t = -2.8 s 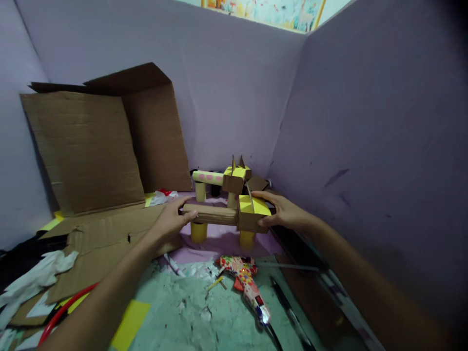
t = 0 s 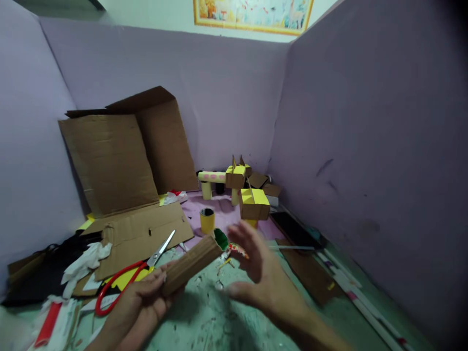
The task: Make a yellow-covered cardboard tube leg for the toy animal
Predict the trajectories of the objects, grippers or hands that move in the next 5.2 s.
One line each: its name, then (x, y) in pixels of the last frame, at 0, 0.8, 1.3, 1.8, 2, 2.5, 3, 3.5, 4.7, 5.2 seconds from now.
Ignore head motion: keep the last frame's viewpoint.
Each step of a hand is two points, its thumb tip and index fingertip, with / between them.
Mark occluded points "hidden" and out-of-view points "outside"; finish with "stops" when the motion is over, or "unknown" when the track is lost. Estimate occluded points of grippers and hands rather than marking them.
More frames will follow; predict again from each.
brown cardboard tube: (193, 262) (226, 321) (232, 310) (231, 298) (230, 294) (221, 325) (216, 350) outside outside outside
left hand: (171, 275)/(170, 262) (201, 315)/(184, 336) (181, 299)/(160, 331) (202, 316)/(195, 326) (199, 319)/(189, 332) (189, 305)/(169, 343) outside/(215, 344) outside (187, 347)/outside (128, 303)/(141, 278)
right hand: (230, 279)/(241, 218) (217, 321)/(217, 266) (235, 253)/(229, 257) unknown

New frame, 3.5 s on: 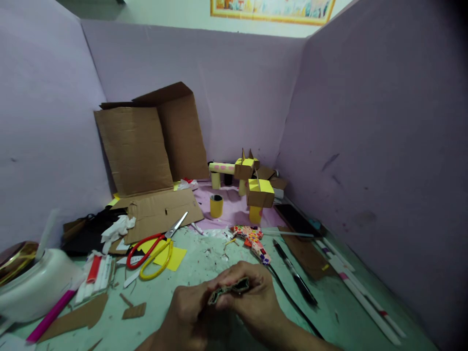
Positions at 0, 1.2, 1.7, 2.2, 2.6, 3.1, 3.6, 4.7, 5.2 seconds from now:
brown cardboard tube: (228, 300) (223, 304) (225, 293) (236, 278) (237, 273) (233, 272) (223, 253) (217, 262) (238, 292)
scissors with red and yellow handles: (161, 245) (161, 245) (165, 240) (161, 231) (169, 248) (202, 286) (191, 272) (189, 265) (207, 313)
left hand: (224, 313)/(232, 308) (204, 281)/(197, 305) (153, 260)/(162, 245) (160, 247)/(161, 231) (191, 254)/(185, 245) (230, 302)/(213, 279) (217, 287)/(202, 268) (213, 280)/(201, 263) (228, 320)/(219, 317)
right hand: (212, 305)/(224, 289) (206, 296)/(208, 298) (212, 271)/(214, 275) (225, 248)/(226, 250) (231, 245)/(230, 244) (230, 239)/(230, 243) (213, 283)/(211, 266) (216, 289)/(211, 277) (230, 255)/(226, 254)

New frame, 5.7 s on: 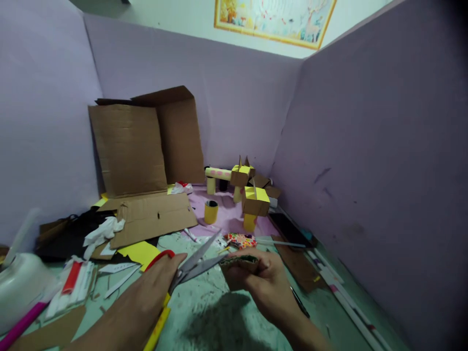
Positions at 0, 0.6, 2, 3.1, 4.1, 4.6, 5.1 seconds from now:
brown cardboard tube: (238, 270) (232, 286) (231, 298) (231, 306) (219, 280) outside (190, 321)
scissors with red and yellow handles: (172, 284) (178, 296) (185, 299) (184, 303) (182, 284) hidden hidden
left hand: (166, 291)/(185, 257) (152, 318)/(192, 268) (158, 302)/(190, 279) (165, 297)/(190, 287) (161, 286)/(182, 283) unknown
right hand: (230, 274)/(226, 268) (224, 287)/(217, 284) (228, 304)/(237, 321) (218, 304)/(232, 326) (197, 289)/(203, 299) outside (163, 315)/(165, 313)

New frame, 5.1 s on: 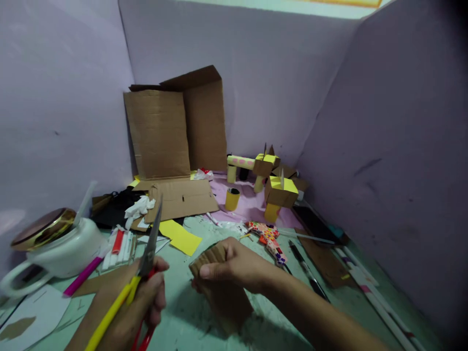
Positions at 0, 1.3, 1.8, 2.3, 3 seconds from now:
brown cardboard tube: (222, 290) (228, 258) (229, 264) (233, 268) (229, 226)
scissors with red and yellow handles: hidden (203, 245) (206, 263) (209, 269) (182, 247)
right hand: (199, 281)/(199, 280) (229, 293)/(222, 223) (222, 274)/(223, 253) (224, 272)/(223, 266) (266, 224)/(255, 218)

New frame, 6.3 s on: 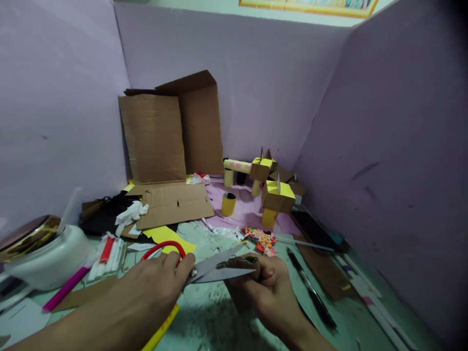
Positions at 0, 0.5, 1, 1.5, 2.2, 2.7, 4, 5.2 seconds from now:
brown cardboard tube: (241, 278) (236, 283) (237, 288) (234, 292) (235, 293) (237, 293) (229, 257) (238, 275)
scissors with red and yellow handles: (186, 276) (184, 279) (187, 282) (195, 279) (191, 288) (197, 284) (179, 247) (179, 247)
left hand: (171, 280)/(195, 265) (168, 281)/(195, 266) (165, 280)/(192, 274) (179, 271)/(198, 259) (169, 289)/(193, 287) (172, 283)/(194, 284) (216, 277)/(218, 229) (232, 275)/(245, 273)
right hand: (231, 275)/(257, 289) (226, 282)/(242, 295) (235, 287)/(245, 299) (228, 289)/(242, 304) (229, 292)/(242, 306) (231, 289)/(239, 309) (239, 252)/(234, 223) (231, 269)/(225, 264)

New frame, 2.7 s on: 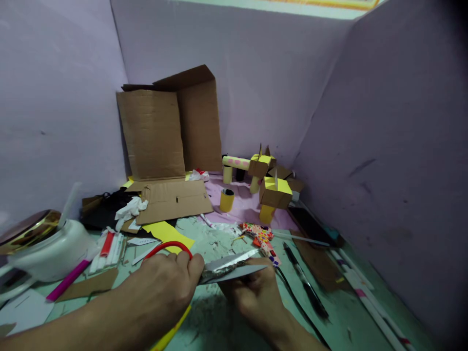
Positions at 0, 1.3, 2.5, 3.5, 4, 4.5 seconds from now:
brown cardboard tube: (233, 284) (225, 250) (233, 266) (228, 246) (220, 234) (196, 220)
scissors with red and yellow handles: (195, 276) (177, 241) stops
left hand: (169, 274)/(191, 276) (213, 269)/(215, 224) (228, 267)/(240, 264) (222, 262)/(225, 249) (196, 225)/(202, 223) (173, 220)/(178, 217)
right hand: (227, 280)/(234, 298) (235, 244)/(231, 218) (226, 261)/(221, 256) (238, 236)/(240, 225) (237, 235)/(243, 224) (261, 220)/(266, 218)

